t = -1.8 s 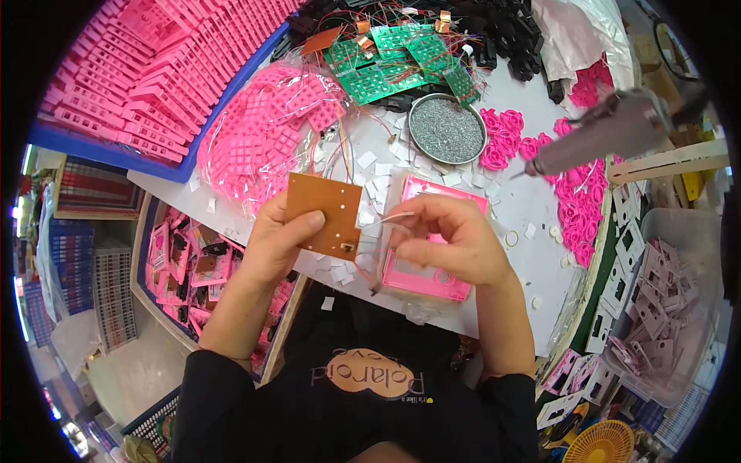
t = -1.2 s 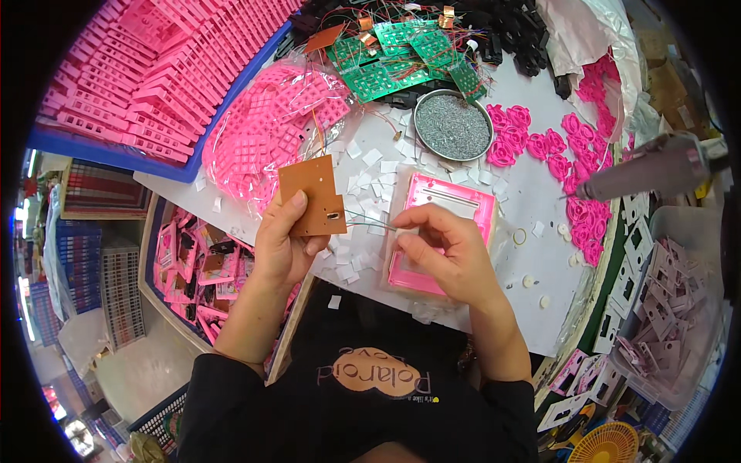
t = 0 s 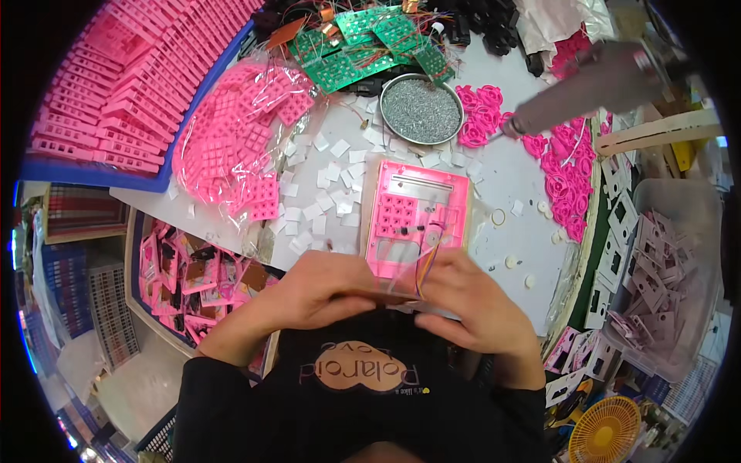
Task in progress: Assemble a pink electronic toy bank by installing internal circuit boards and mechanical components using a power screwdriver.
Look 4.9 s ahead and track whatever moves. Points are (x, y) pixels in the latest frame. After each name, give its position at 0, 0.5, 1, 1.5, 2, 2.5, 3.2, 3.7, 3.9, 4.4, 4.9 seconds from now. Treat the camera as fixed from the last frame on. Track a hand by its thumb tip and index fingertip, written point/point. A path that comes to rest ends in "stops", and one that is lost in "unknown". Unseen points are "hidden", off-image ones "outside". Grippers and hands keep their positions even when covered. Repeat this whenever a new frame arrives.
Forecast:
brown circuit board with wires: (388, 294) (422, 228) (405, 213) (397, 216) stops
grey power screwdriver: (585, 90) (585, 90) (585, 90) (585, 90) (585, 90) (594, 124) (546, 176) (517, 193) (504, 211) (534, 246) (547, 251)
left hand: (371, 311)/(382, 292) (384, 303)/(403, 284) (359, 298)/(364, 267) (382, 283)/(386, 237) (384, 283)/(394, 232) (410, 127)/(403, 123) (390, 244)/(391, 235) (387, 252)/(385, 247) (387, 249)/(391, 240) (402, 249)/(407, 239) (411, 235)/(411, 224)
right hand: (419, 311)/(405, 271) (424, 226)/(415, 201) (406, 207)/(404, 188) (407, 207)/(420, 156) (419, 249)/(409, 218) (567, 104)/(560, 81) (469, 176)/(478, 148) (426, 189)/(443, 177) (411, 201)/(431, 192) (474, 270)/(478, 221) (478, 263)/(485, 218)

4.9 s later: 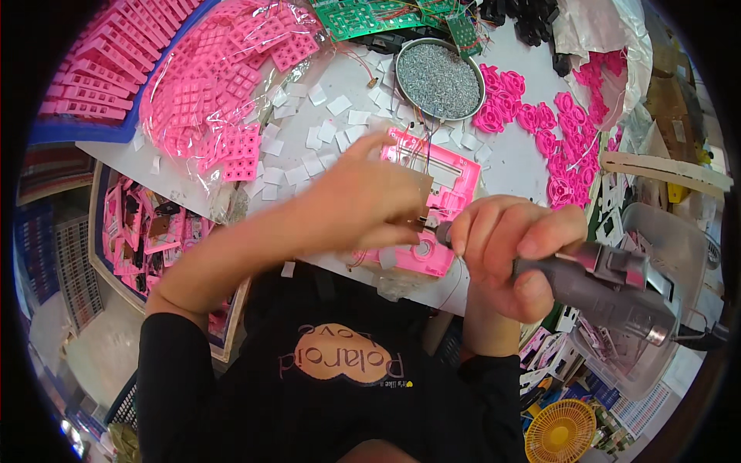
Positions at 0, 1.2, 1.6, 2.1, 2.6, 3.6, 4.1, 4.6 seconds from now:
grey power screwdriver: (573, 280) (565, 272) (556, 269) (535, 191) (512, 154) (619, 120) stops
left hand: (412, 219)/(414, 206) (384, 232)/(385, 223) (381, 232)/(378, 224) (373, 252)/(374, 223) (381, 273)/(382, 242) (371, 240)/(375, 238) (371, 244)/(371, 237) (365, 233)/(371, 227)
right hand: (519, 293)/(533, 241) (504, 300)/(512, 245) (472, 285)/(485, 241) (427, 170)/(446, 146) (384, 158)/(407, 139) (394, 235)/(393, 228) stops

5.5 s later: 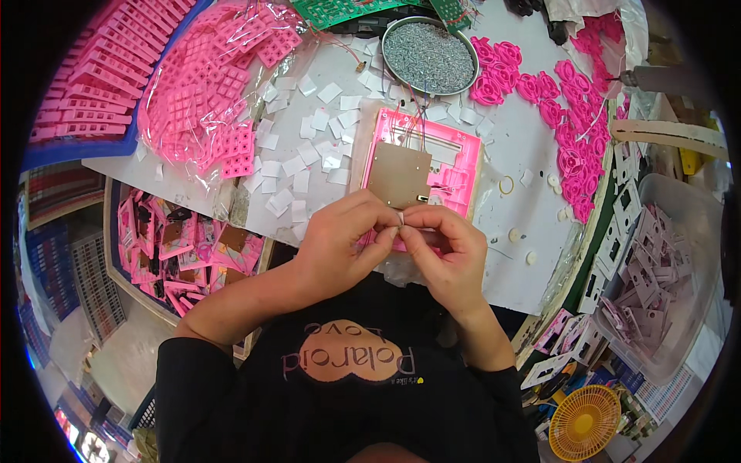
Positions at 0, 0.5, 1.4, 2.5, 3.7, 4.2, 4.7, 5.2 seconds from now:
left hand: (388, 227)/(390, 220) (383, 211)/(383, 201) (349, 203)/(337, 169) (346, 174)/(366, 153) (410, 249)/(424, 216) (397, 255)/(408, 246) (390, 259)/(431, 249) (393, 262)/(437, 253)
right hand: (402, 234)/(407, 222) (394, 236)/(395, 224) (402, 245)/(390, 224) (403, 242)/(383, 213) (450, 257)/(454, 249) (448, 259)/(453, 253) (441, 259)/(445, 247) (452, 177)/(454, 167)

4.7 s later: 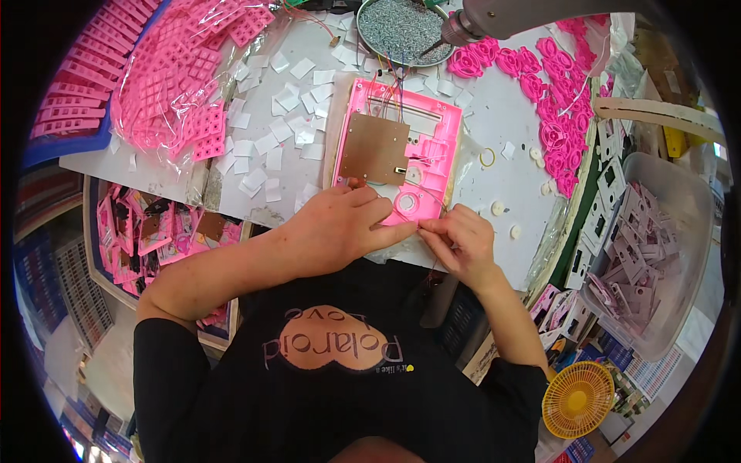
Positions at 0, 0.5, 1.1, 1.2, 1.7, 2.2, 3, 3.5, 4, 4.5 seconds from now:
left hand: (369, 236)/(410, 224) (372, 239)/(417, 227) (395, 98)/(391, 88) (394, 101)/(392, 93) (396, 114)/(402, 103) (405, 128)/(401, 120) (399, 131)/(401, 123) (404, 126)/(405, 121) (405, 123)/(414, 114) (396, 145)/(402, 138)
right hand: (422, 234)/(425, 221) (430, 149)/(432, 139) (393, 139)/(394, 130) (383, 162)/(377, 151) (424, 111)/(429, 100) (415, 178)/(415, 170) (415, 166)/(417, 157) (420, 148)/(419, 139) (417, 141)/(424, 137) (425, 170)/(416, 148)

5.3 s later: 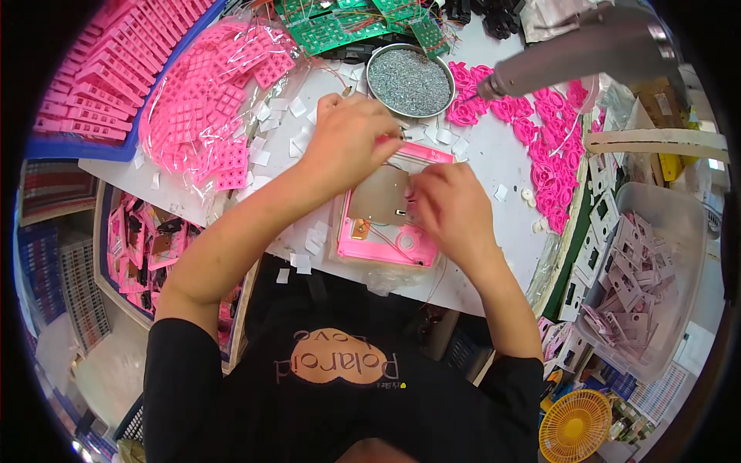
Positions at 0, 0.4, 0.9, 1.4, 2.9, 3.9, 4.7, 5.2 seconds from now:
black plastic mechanism: (535, 54) (535, 54) (535, 54) (529, 51) (398, 188) (391, 194) (386, 198) (389, 205)
left hand: (395, 146)/(389, 137) (394, 174)/(394, 168) (380, 186)/(388, 177) (371, 183)/(376, 173) (373, 187)/(379, 179) (382, 178)/(376, 172) stops
right hand: (421, 194)/(420, 173) (415, 178)/(421, 168) (517, 135)/(518, 121) (529, 62)/(531, 50) (413, 208)/(418, 177) (409, 205)/(402, 182) (411, 215)/(398, 187) (412, 221)/(398, 185)

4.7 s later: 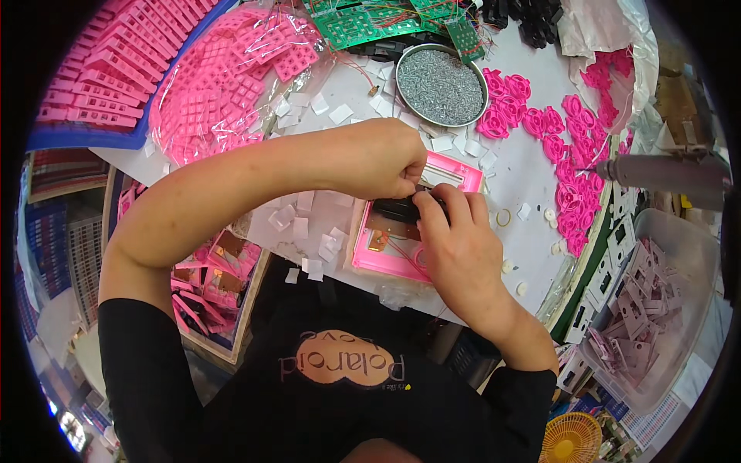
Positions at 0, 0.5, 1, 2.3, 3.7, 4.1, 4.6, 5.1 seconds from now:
grey power screwdriver: (666, 174) (666, 174) (666, 174) (591, 312) (551, 269) (616, 168) stops
black plastic mechanism: (405, 207) (407, 214) (415, 209) (425, 207) (415, 216) (423, 215) (434, 180) (432, 169)
left hand: (403, 191)/(397, 183) (400, 194)/(394, 187) (433, 83)/(427, 76) (404, 235)/(410, 230) (397, 238)/(403, 203) (398, 234)/(403, 199) (402, 230)/(400, 160) (401, 225)/(412, 167)
right hand: (430, 230)/(419, 200) (430, 236)/(420, 198) (615, 78)/(630, 53) (506, 331)/(551, 281) (425, 231)/(458, 205) (434, 253)/(452, 137) (454, 175)/(459, 174) (448, 192)/(452, 165)

